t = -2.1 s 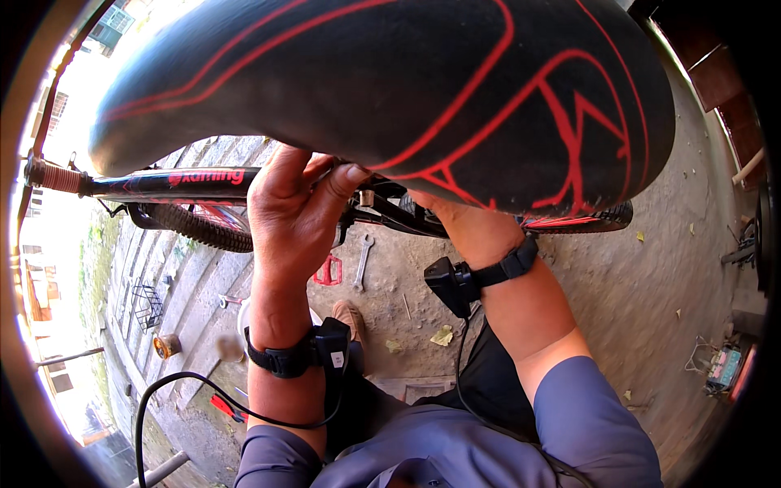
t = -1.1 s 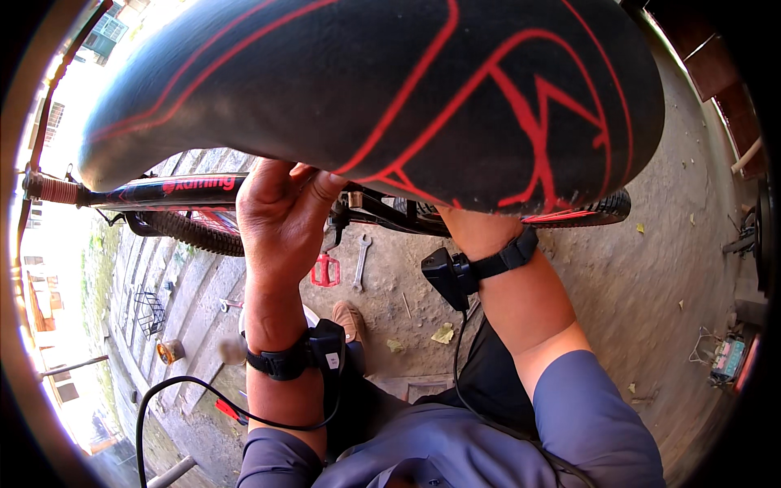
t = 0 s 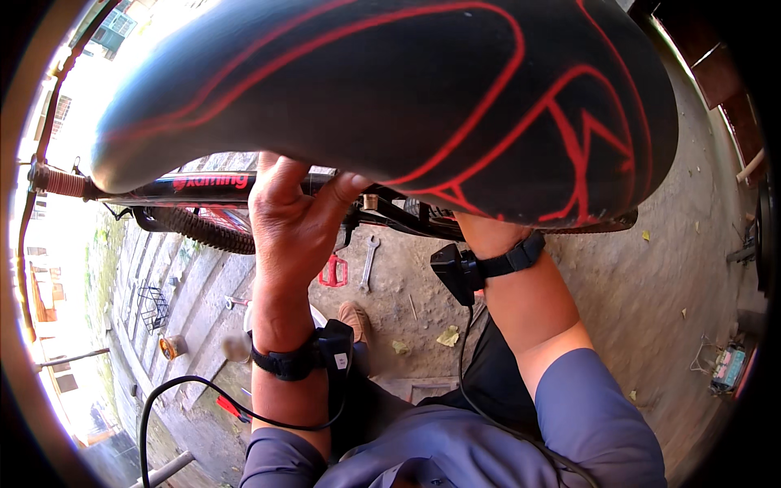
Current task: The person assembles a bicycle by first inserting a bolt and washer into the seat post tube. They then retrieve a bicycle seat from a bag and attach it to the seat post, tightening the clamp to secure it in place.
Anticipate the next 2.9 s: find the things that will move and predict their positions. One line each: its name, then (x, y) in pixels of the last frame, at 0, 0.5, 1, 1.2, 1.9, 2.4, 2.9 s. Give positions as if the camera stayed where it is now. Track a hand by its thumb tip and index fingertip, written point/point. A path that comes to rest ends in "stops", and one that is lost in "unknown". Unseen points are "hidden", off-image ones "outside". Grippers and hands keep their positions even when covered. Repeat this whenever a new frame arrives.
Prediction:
black and red bicycle saddle with post: (421, 98) (421, 98) (421, 98) (421, 98) (421, 98) (421, 98) (351, 70)
left hand: (364, 180)/(346, 146) (377, 184)/(354, 138) (352, 218)/(313, 128) (351, 216)/(320, 129) (337, 193)/(324, 144) (282, 198)/(269, 142) (69, 130)/(160, 70)
right hand: (345, 189)/(340, 147) (336, 200)/(341, 160) (344, 189)/(329, 128) (350, 192)/(331, 134) (350, 184)/(337, 160) (353, 206)/(344, 157) (341, 187)/(341, 165)

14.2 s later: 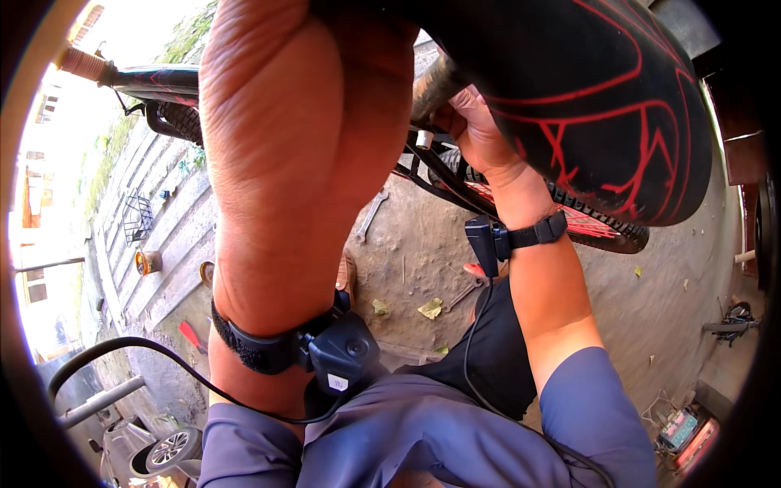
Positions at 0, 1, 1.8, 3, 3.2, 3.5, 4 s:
black and red bicycle saddle with post: (549, 67) (506, 6) outside (511, 9) (506, 12) (499, 19) outside
black quick-release seat clamp: (421, 127) (392, 116) (400, 115) stops
right hand: (461, 82)/(434, 57) (405, 115)/(405, 98) (409, 129)/(415, 85) (390, 146)/(400, 106) (394, 149)/(405, 92) (397, 132)/(399, 102) (397, 136)/(399, 108)

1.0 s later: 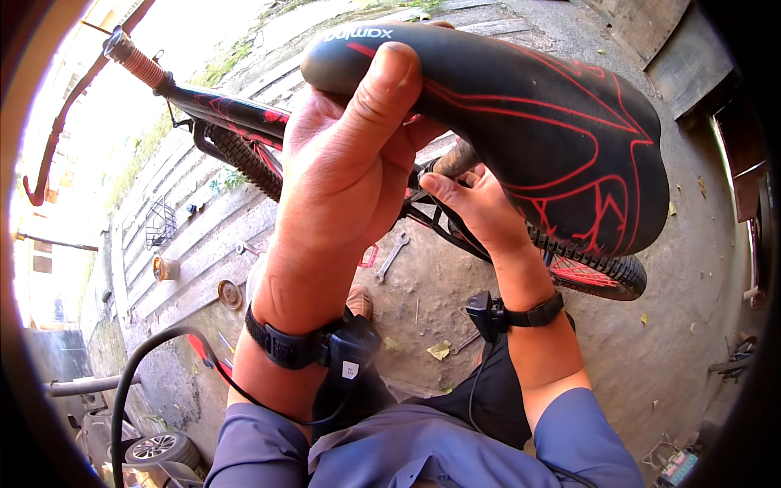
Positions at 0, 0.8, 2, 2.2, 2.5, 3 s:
black and red bicycle saddle with post: (519, 116) (513, 112) (524, 111) (520, 114) (513, 124) (506, 135)
left hand: (350, 52)/(425, 26) (351, 28)/(427, 12) (335, 24)/(409, 13) (335, 20)/(388, 11) (331, 37)/(380, 34) (346, 48)/(407, 39)
right hand: (437, 175)/(438, 160) (438, 185)/(445, 145) (423, 199)/(433, 165) (424, 201)/(438, 153) (428, 186)/(432, 161) (427, 190)/(431, 166)

